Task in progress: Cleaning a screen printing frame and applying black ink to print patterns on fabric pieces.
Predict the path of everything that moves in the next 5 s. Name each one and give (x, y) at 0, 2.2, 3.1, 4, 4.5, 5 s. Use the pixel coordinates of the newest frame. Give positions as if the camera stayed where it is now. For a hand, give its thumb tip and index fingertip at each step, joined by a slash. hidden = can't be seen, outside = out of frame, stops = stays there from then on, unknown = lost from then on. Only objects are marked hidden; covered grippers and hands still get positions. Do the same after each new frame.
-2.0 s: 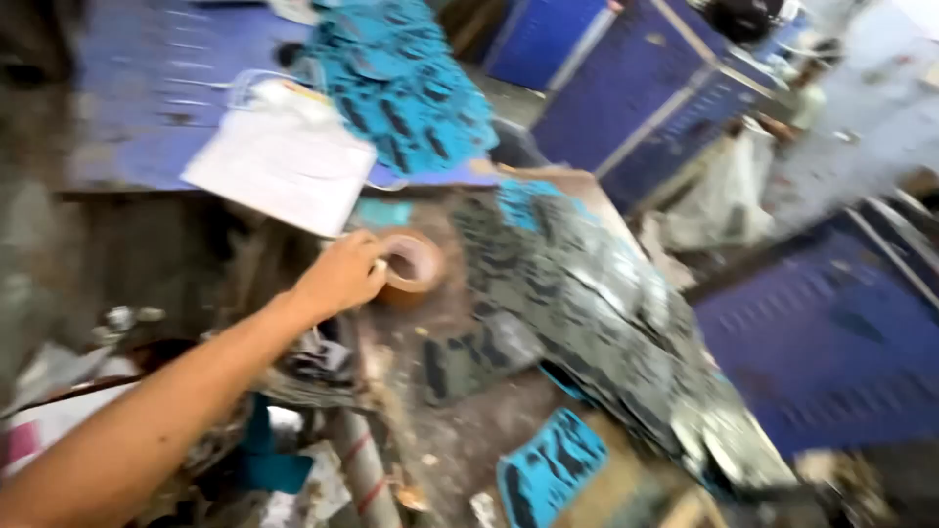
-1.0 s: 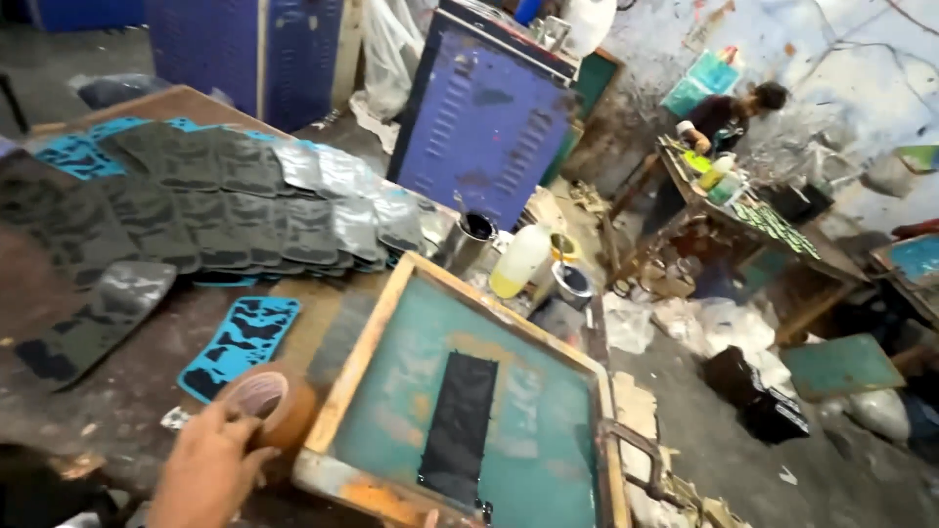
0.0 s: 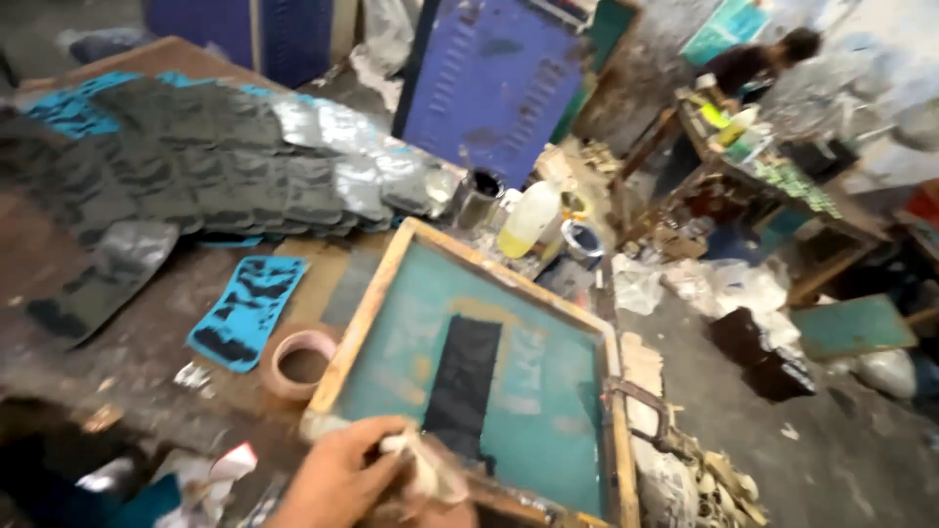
plastic bottle of yellow solvent: (530, 219) (610, 229) (644, 327) (657, 316) (579, 309) (553, 236)
small cleaning rag: (428, 466) hidden (545, 282) (531, 291) (526, 266) (415, 319)
left hand: (397, 459)/(404, 432) (359, 383)/(359, 364) (545, 280)/(552, 272) (525, 291)/(535, 280) (518, 265)/(526, 260) (406, 321)/(412, 314)
right hand: (444, 504)/(424, 481) (604, 219)/(654, 190) (614, 334)/(604, 272) (614, 321)/(586, 267) (570, 328)/(577, 268) (543, 238)/(584, 210)

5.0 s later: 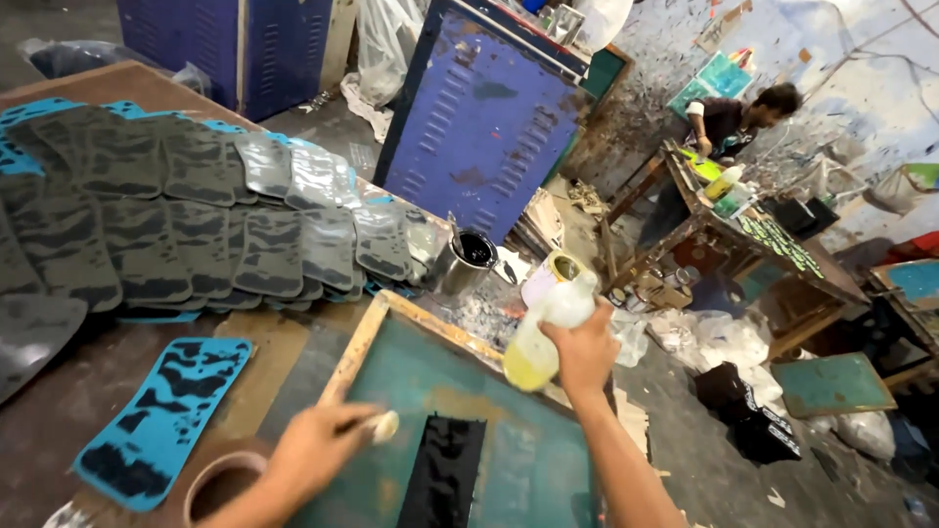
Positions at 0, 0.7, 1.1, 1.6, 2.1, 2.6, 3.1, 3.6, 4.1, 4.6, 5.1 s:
plastic bottle of yellow solvent: (550, 331) (521, 298) stops
small cleaning rag: (383, 427) (367, 477) outside hidden hidden hidden hidden hidden (414, 456) (455, 499) outside
left hand: (371, 431)/(380, 418) (346, 480)/(362, 465) outside outside outside (437, 520)/(435, 517) (454, 465)/(451, 464) (449, 482)/(448, 480) (444, 509)/(443, 504) (439, 516)/(438, 516) outside
right hand: (538, 327)/(586, 299) (526, 319)/(580, 306) outside outside outside outside outside outside outside outside outside

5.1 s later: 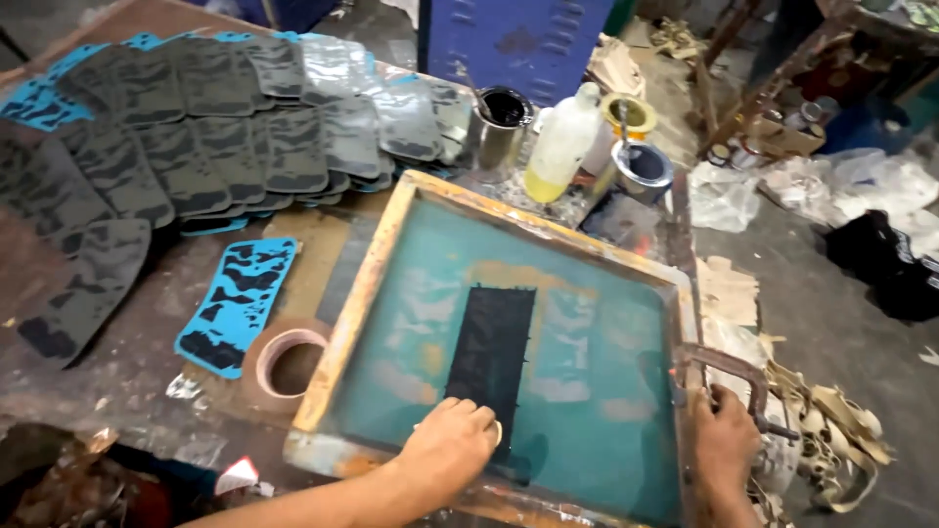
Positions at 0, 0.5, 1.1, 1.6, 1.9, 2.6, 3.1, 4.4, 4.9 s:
small cleaning rag: (494, 433) (497, 432) (499, 431) (534, 293) (528, 333) (513, 446) (501, 305) (500, 425) (514, 457)
left hand: (481, 447)/(486, 438) (482, 451)/(491, 438) (488, 448)/(499, 429) (511, 305)/(509, 305) (519, 290)/(513, 292) (492, 466)/(495, 464) (487, 306)/(504, 298) (473, 415)/(468, 412) (493, 425)/(489, 421)

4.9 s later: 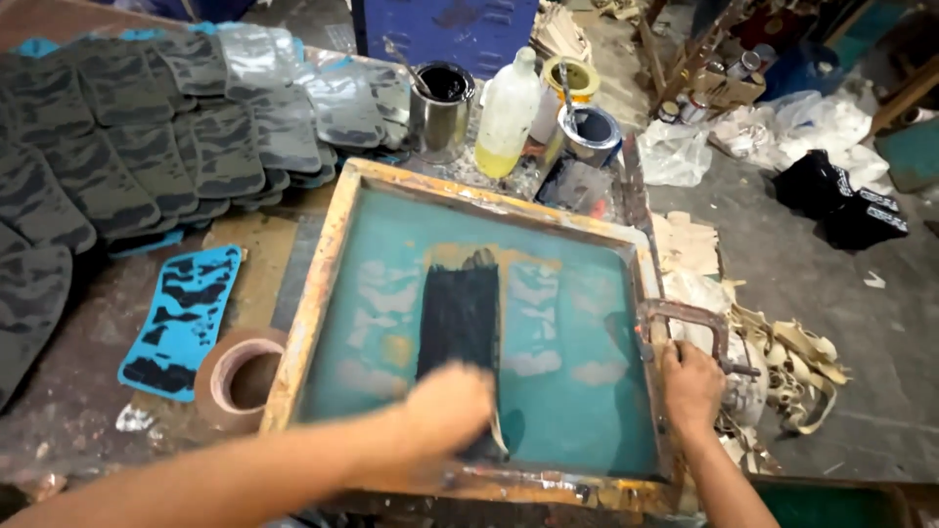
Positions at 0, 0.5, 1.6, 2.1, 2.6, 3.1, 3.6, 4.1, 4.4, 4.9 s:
wooden screen printing frame: (477, 334) (477, 334) (477, 334) (477, 334) (477, 334) (477, 320) (599, 285) (799, 227) (505, 306) (471, 328)
small cleaning rag: (493, 428) (452, 355) (465, 427) (460, 383) (454, 334) (180, 233) (564, 324) (591, 395) hidden hidden
left hand: (469, 400)/(465, 397) (434, 364)/(435, 363) (448, 401)/(443, 396) (494, 297)/(488, 297) (424, 336)/(435, 325) (214, 237)/(226, 212) (538, 322)/(546, 318) (468, 336)/(461, 306) (165, 302)/(171, 284) (217, 329)/(165, 298)
right hand: (669, 346)/(677, 346) (675, 348)/(681, 348) (672, 346)/(680, 346) (673, 352)/(682, 352) (609, 360)/(624, 342) (273, 457)/(243, 429) unknown

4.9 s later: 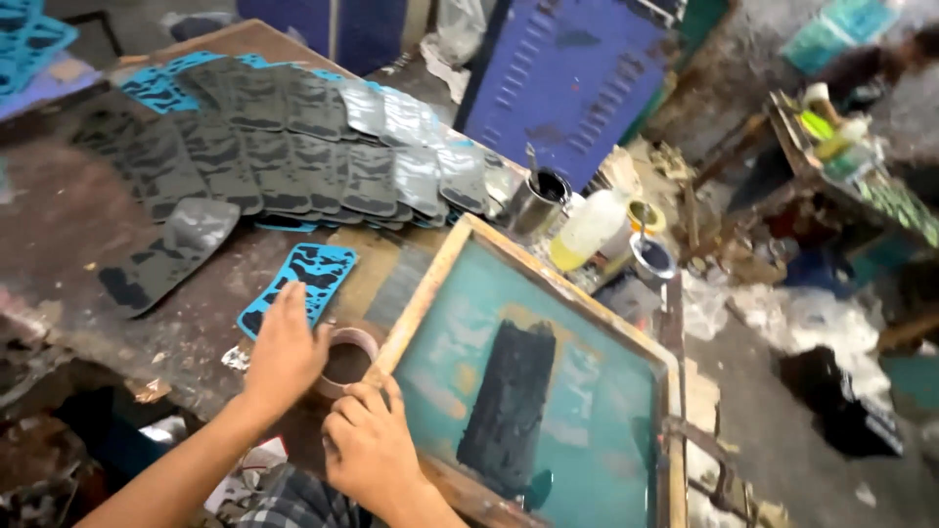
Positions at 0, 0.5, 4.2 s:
wooden screen printing frame: (528, 389) (517, 371) (517, 371)
left hand: (323, 324)/(298, 286) (303, 312)/(275, 267) (681, 454)/(671, 451)

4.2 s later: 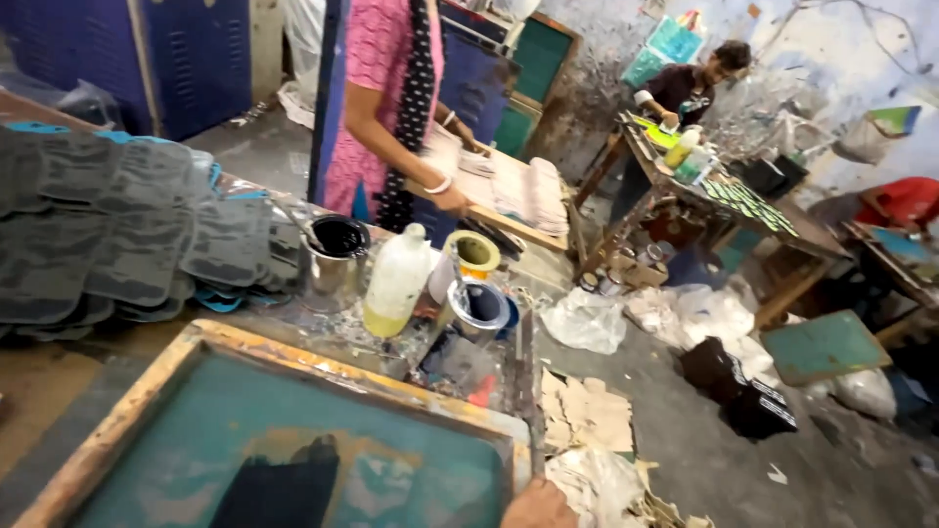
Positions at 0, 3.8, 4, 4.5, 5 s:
wooden screen printing frame: (293, 462) (293, 462) (293, 462) (293, 462) (365, 504)
left hand: (565, 523)/(555, 521) outside outside outside outside/(78, 482)

